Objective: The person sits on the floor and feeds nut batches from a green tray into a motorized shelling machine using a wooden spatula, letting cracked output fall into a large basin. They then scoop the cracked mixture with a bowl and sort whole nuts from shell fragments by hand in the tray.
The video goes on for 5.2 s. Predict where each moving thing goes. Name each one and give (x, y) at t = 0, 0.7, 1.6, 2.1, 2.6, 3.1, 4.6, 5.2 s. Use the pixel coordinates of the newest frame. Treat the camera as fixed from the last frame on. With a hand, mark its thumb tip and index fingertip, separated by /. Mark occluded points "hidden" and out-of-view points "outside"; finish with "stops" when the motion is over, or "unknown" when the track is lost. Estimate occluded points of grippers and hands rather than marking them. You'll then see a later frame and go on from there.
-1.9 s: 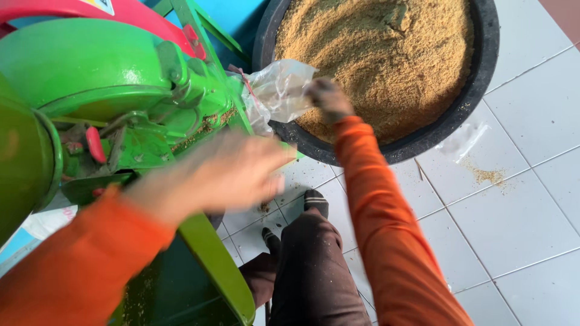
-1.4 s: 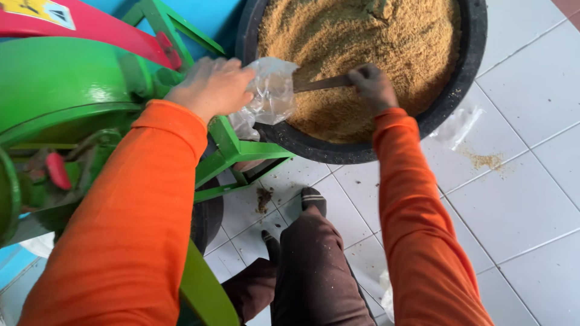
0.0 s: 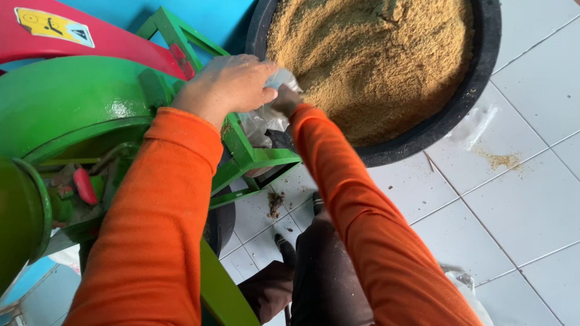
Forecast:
wooden spatula: hidden hidden (337, 129) (355, 69) (373, 125) (364, 143) stops
left hand: (273, 92)/(272, 68) (274, 85)/(271, 62) (274, 83)/(273, 60) (277, 83)/(277, 57) (275, 159)/(282, 117) (267, 239)/(263, 203) (237, 244)/(244, 215) (235, 242)/(244, 211)
right hand: (263, 94)/(267, 79) (260, 91)/(261, 90) (356, 134)/(354, 130) (367, 82)/(366, 80) (386, 134)/(390, 127) (376, 155)/(371, 145) (203, 132)/(200, 121) (206, 91)/(204, 80)

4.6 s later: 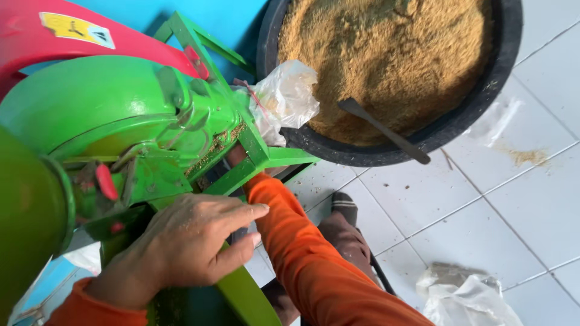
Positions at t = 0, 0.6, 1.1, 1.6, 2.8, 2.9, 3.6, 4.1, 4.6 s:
left hand: (255, 241)/(261, 212) (253, 239)/(261, 207) (255, 235)/(263, 203) (259, 221)/(265, 183) unknown
right hand: (217, 133)/(214, 123) (220, 93)/(217, 82) (220, 99)/(221, 87) (239, 200)/(245, 185) (474, 241)/(486, 211) (467, 236)/(476, 213) (474, 253)/(495, 231) (569, 255)/outside (446, 165)/(447, 141)

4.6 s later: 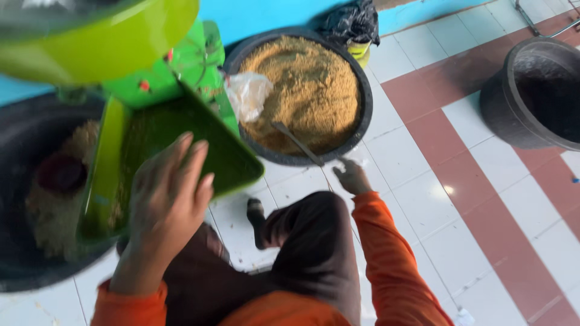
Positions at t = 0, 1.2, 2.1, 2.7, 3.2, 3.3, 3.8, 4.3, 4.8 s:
wooden spatula: (299, 143) (308, 140) (257, 148) (180, 120) (164, 125) (164, 125) hidden hidden hidden
black bowl with red interior: (62, 174) (62, 174) (62, 174) (62, 174) (62, 174) (62, 174) (62, 174) (67, 165) (70, 194)
left hand: (214, 175)/(206, 142) (163, 195)/(149, 167) (136, 252)/(111, 241) (131, 268)/(102, 255) (37, 243)/(12, 240) (27, 241)/(32, 241) (62, 227)/(51, 233) (90, 237)/(73, 240) (84, 228)/(73, 231)
right hand: (332, 168)/(335, 155) (313, 169)/(316, 152) (386, 182)/(386, 165) (289, 111)/(302, 81) (276, 193)/(282, 181) (239, 208)/(240, 194) (123, 221)/(127, 206) (74, 168)/(86, 155) (86, 180)/(71, 170)

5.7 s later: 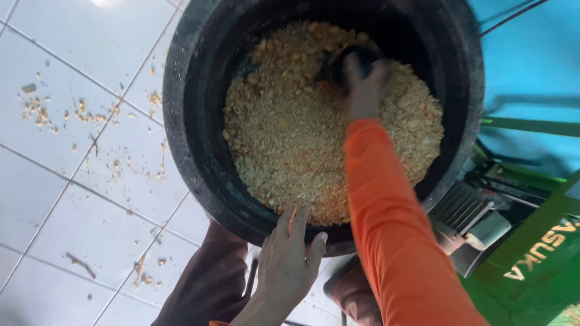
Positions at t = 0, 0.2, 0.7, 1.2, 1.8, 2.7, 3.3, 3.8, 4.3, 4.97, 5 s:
black bowl with red interior: (355, 69) (304, 114) (323, 38) (313, 88) (291, 122) (314, 167) (345, 200) (359, 249) outside outside outside
left hand: (322, 238)/(301, 205) (323, 237)/(301, 203) (319, 245)/(296, 212) (320, 246)/(299, 211) (328, 242)/(306, 207) (293, 215)/(290, 202) (355, 215)/(325, 163) (362, 246)/(355, 178) outside outside outside
right hand: (342, 76)/(354, 54) (299, 133)/(311, 98) (313, 46)/(331, 23) (307, 115)/(325, 84) (310, 133)/(292, 104) (331, 157)/(329, 132) (381, 195)/(356, 177) (403, 248)/(374, 208) outside outside outside

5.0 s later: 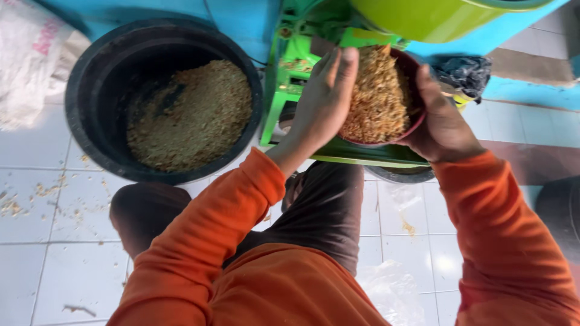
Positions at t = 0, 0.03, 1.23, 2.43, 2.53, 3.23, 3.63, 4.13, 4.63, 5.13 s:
black bowl with red interior: (379, 96) (379, 95) (398, 85) (387, 86) (402, 82) (386, 111) (423, 93) (341, 66) (213, 110) (184, 85)
left hand: (349, 58)/(344, 45) (348, 54)/(345, 53) (338, 86)/(337, 65) (322, 108)/(329, 74) (328, 119)/(341, 100) (320, 136)/(319, 140) (342, 114)/(333, 116) (176, 103)/(168, 91) (219, 145)/(208, 138) (248, 163)/(228, 143)
right hand: (426, 66)/(380, 53) (427, 68)/(383, 55) (385, 133)/(429, 75) (379, 135)/(412, 78) (394, 137)/(434, 78) (387, 161)/(424, 98) (408, 151)/(475, 98) (334, 147)/(409, 78) (211, 115)/(213, 83) (186, 76)/(201, 73)

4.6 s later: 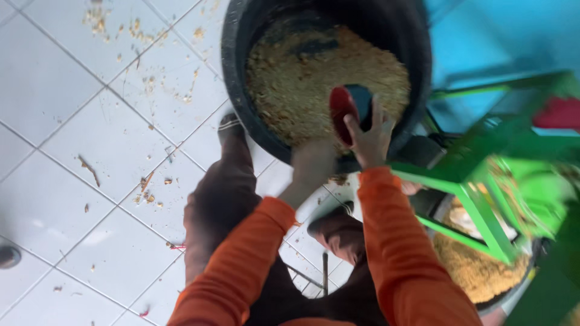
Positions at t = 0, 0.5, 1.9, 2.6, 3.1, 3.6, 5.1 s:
black bowl with red interior: (353, 114) (333, 45) (323, 39) (319, 57) (323, 21) (320, 25) (269, 75)
left hand: (333, 156)/(329, 139) (348, 202)/(340, 160) (332, 166)/(327, 146) (331, 168)/(324, 145) (327, 165)/(319, 147) (329, 166)/(322, 151) (333, 153)/(323, 128)
right hand: (346, 117)/(379, 92) (345, 42)/(356, 48) (331, 44)/(342, 24) (329, 68)/(337, 43) (274, 42)/(274, 34) outside (276, 78)/(265, 55)

